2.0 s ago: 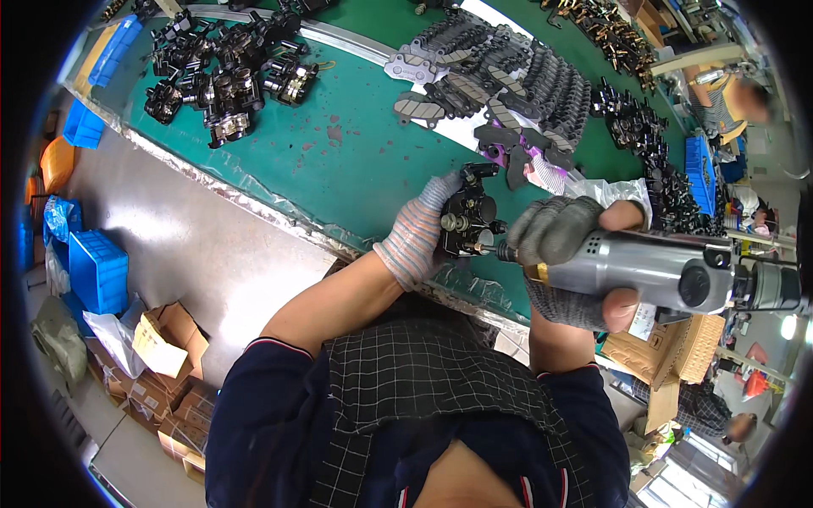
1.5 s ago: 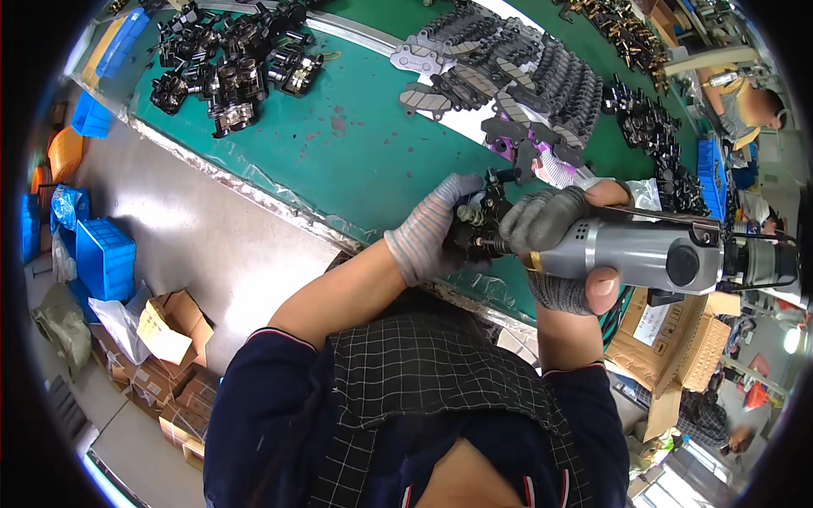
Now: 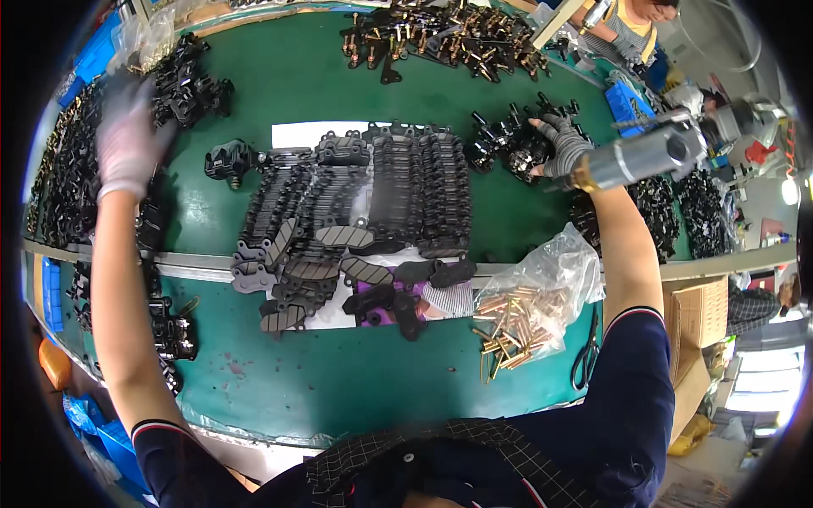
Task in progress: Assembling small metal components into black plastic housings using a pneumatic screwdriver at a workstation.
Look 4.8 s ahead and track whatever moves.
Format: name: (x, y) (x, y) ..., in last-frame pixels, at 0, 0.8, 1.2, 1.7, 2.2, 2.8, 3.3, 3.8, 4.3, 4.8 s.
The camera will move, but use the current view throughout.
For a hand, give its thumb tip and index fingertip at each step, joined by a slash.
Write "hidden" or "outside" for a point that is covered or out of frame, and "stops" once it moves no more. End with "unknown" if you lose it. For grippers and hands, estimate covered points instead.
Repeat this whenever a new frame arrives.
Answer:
black brake caliper: (493, 140) (519, 137) (451, 113) (205, 293) (214, 279) (204, 297) stops
black brake caliper: (528, 155) (542, 165) (527, 164) (522, 178) (388, 355) (250, 400) (281, 409) (314, 406) (323, 411) (323, 411)
black brake caliper: hidden hidden hidden hidden hidden (258, 426) (211, 391) (194, 391) (188, 387) (197, 396)
left hand: (166, 125)/(160, 78) (520, 127)/(520, 123) (428, 113)/(448, 91) (192, 306)/(192, 277) (207, 294)/(199, 256) (277, 441)/(239, 396) (218, 402)/(205, 369) (211, 409)/(177, 375) (204, 393)/(169, 377) (358, 301)/(348, 276)
right hand: (535, 168)/(530, 126) (535, 178)/(533, 139) (529, 171)/(532, 146) (523, 178)/(520, 150) (399, 345)/(381, 287) (247, 401)/(241, 350) (306, 393)/(277, 365) (352, 388)/(328, 376) (426, 343)/(422, 323) (435, 314)/(437, 288)

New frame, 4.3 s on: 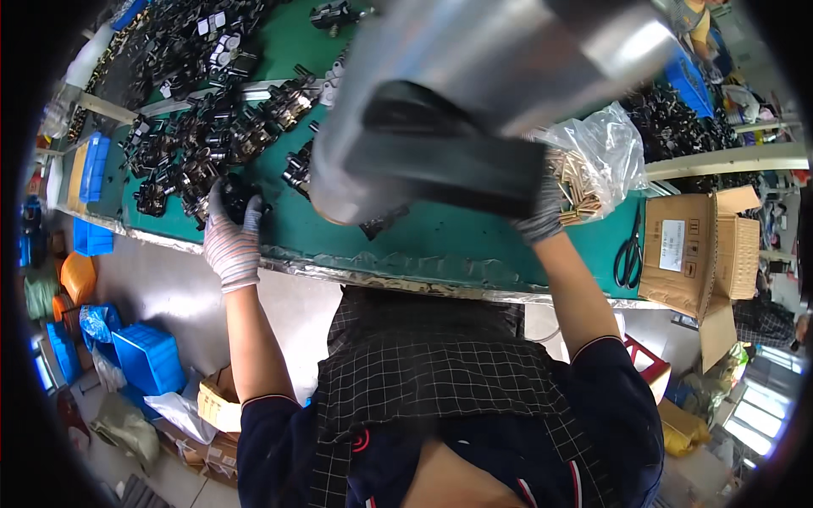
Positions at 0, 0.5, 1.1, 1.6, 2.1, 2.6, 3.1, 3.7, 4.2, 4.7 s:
black brake caliper: (384, 221) (384, 221) (384, 221) (384, 221) (384, 221) (407, 187) (452, 156) (456, 158) (469, 150) (445, 234)
dark brake pad pair: hidden (501, 150) (556, 101) (535, 124) (509, 151) (480, 183) (453, 220) (450, 172) (492, 169) hidden
left hand: (254, 207)/(223, 186) (435, 127)/(429, 110) (450, 151)/(447, 139) (439, 176)/(449, 191) (106, 157)/(109, 163) (397, 203)/(400, 163) (436, 232)/(433, 203) (425, 189)/(425, 167) (459, 166)/(472, 143) (456, 236)/(450, 198)
right hand: (487, 190)/(488, 165) (500, 160)/(504, 141) (556, 117)/(560, 108) (476, 151)/(478, 125) (466, 145)/(450, 114) (490, 199)/(493, 173) (461, 231)/(464, 207) (469, 195)/(474, 174) (485, 182)/(488, 169) (542, 193)/(540, 180)

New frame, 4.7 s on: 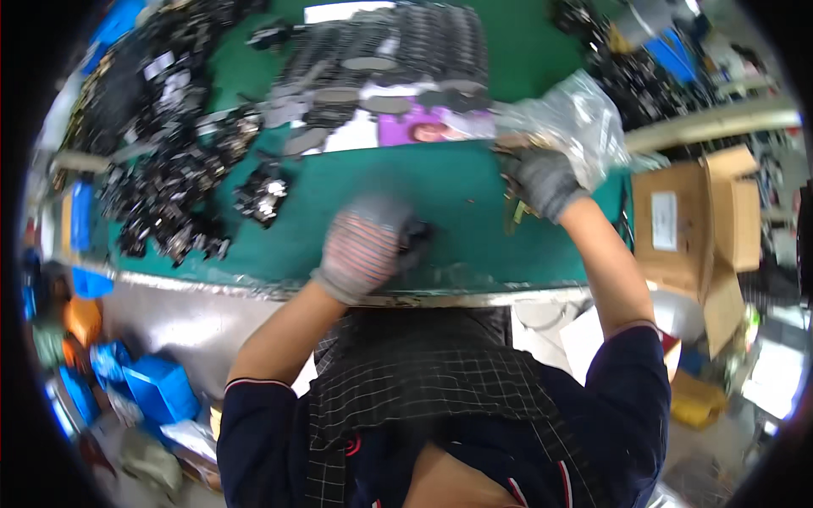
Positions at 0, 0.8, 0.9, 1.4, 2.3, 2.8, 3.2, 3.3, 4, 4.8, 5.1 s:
silver pneumatic screwdriver: (645, 18) (645, 18) (645, 18) (645, 18) (645, 18) (564, 53) (579, 98) (577, 122) (586, 189) (536, 141) (626, 53)
black brake caliper: (409, 241) (396, 233) (397, 233) (395, 225) (393, 197) (362, 196) (385, 206) (396, 215) (421, 216) (403, 197) (334, 104)
brass pins: (514, 171) (413, 221) (415, 216) (413, 216) (380, 210) (362, 199) (385, 213) (396, 222) hidden hidden hidden
left hand: (421, 242)/(409, 203) (355, 193)/(396, 186) (357, 192)/(397, 187) (361, 187)/(402, 185) (347, 158)/(391, 160) (312, 163)/(363, 165) (334, 160)/(391, 165) (349, 167)/(401, 174) (381, 170)/(428, 174) (360, 157)/(412, 162) (287, 67)/(325, 71)
right hand: (518, 184)/(514, 170) (421, 223)/(423, 209) (421, 219)/(422, 206) (427, 222)/(425, 203) (403, 228)/(407, 188) (332, 66)/outside (439, 129)/(394, 21) (441, 164)/(396, 45) (499, 289)/(447, 108) (477, 214)/(420, 88) (618, 52)/(597, 1)

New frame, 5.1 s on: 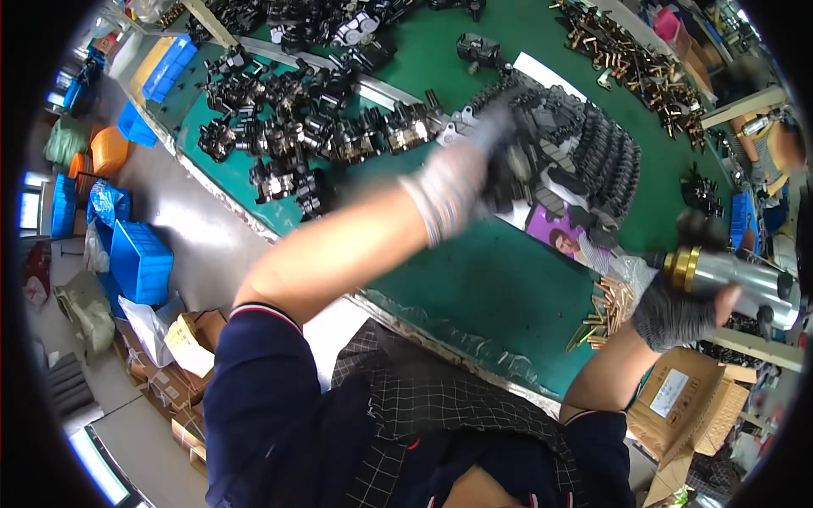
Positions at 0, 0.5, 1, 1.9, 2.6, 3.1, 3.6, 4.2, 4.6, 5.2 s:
silver pneumatic screwdriver: (730, 282) (717, 263) stops
black brake caliper: (413, 126) (413, 126) (416, 100) (497, 262) (497, 262) (524, 247) (546, 230) (536, 283) (514, 290) (507, 292)
dark brake pad pair: (550, 190) (553, 195) (572, 207) (492, 310) (504, 315) (507, 250) (549, 254) hidden hidden hidden
brass pins: hidden hidden hidden hidden hidden hidden hidden (591, 289) (517, 298) (513, 302)
left hand: (502, 107)/(523, 132) (393, 64)/(418, 41) (405, 106)/(427, 71) (474, 319)/(500, 285) (479, 319)/(490, 298) (488, 244)/(503, 223) (531, 255)/(550, 241) (545, 281)/(537, 259) (515, 251)/(528, 271) (504, 244)/(524, 255)
right hand: (731, 299)/(739, 238) (558, 225)/(564, 209) (558, 225)/(565, 204) (506, 324)/(513, 307) (511, 331)/(526, 313) (510, 279)/(526, 269) (539, 264)/(544, 252) (589, 297)/(595, 288) (531, 310)/(535, 292) (541, 331)/(573, 309)

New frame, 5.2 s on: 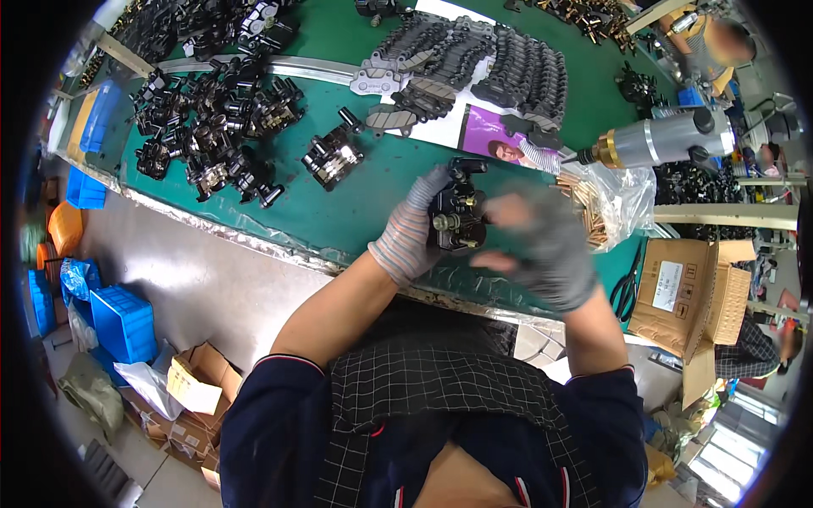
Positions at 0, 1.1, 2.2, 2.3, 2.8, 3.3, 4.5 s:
silver pneumatic screwdriver: (663, 140) (595, 152) (689, 104) stops
black brake caliper: (457, 213) (468, 208) (437, 97) (355, 25) hidden hidden hidden
black brake caliper: (333, 155) (333, 155) (333, 155) (333, 155) (333, 155) (333, 155) (451, 178)
dark brake pad pair: (391, 119) (391, 119) (391, 119) (391, 119) (396, 115) (446, 170) (463, 226)
left hand: (438, 163)/(467, 175) (452, 155)/(485, 175) (415, 44)/(439, 72) outside/(345, 8) (374, 77)/(382, 48) (372, 97)/(371, 69) (428, 196)/(447, 164)
right hand: (504, 242)/(528, 205) (585, 186)/(551, 95) (657, 163)/(673, 139) (515, 155)/(517, 132) (409, 155)/(403, 125) (434, 182)/(446, 150) (471, 236)/(475, 217)

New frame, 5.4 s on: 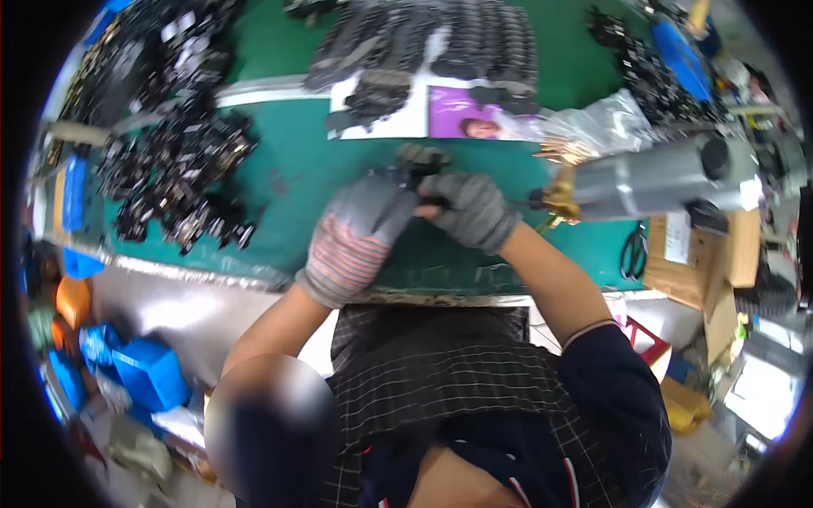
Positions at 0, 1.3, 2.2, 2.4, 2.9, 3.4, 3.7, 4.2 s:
silver pneumatic screwdriver: (654, 180) (654, 180) (654, 180) (654, 180) (616, 44) (582, 132) (593, 150) (615, 195)
black brake caliper: (406, 188) (430, 227) (424, 220) (427, 213) (433, 185) (413, 225) (424, 228) (441, 208)
brass pins: hidden (461, 222) (428, 220) (427, 206) (437, 187) (424, 225) (435, 231) (450, 221)
left hand: (388, 218)/(400, 188) (398, 188)/(427, 184) (383, 167)/(437, 166) (410, 187)/(430, 162) (400, 146)/(439, 145) (383, 170)/(433, 175) (392, 168)/(441, 177) (407, 161)/(448, 167)
right hand: (416, 212)/(422, 190) (477, 228)/(471, 209) (439, 248)/(450, 227) (465, 244)/(473, 207) (614, 33)/outside (605, 181)/(465, 86) (637, 216)/(509, 77) (635, 275)/(540, 158)

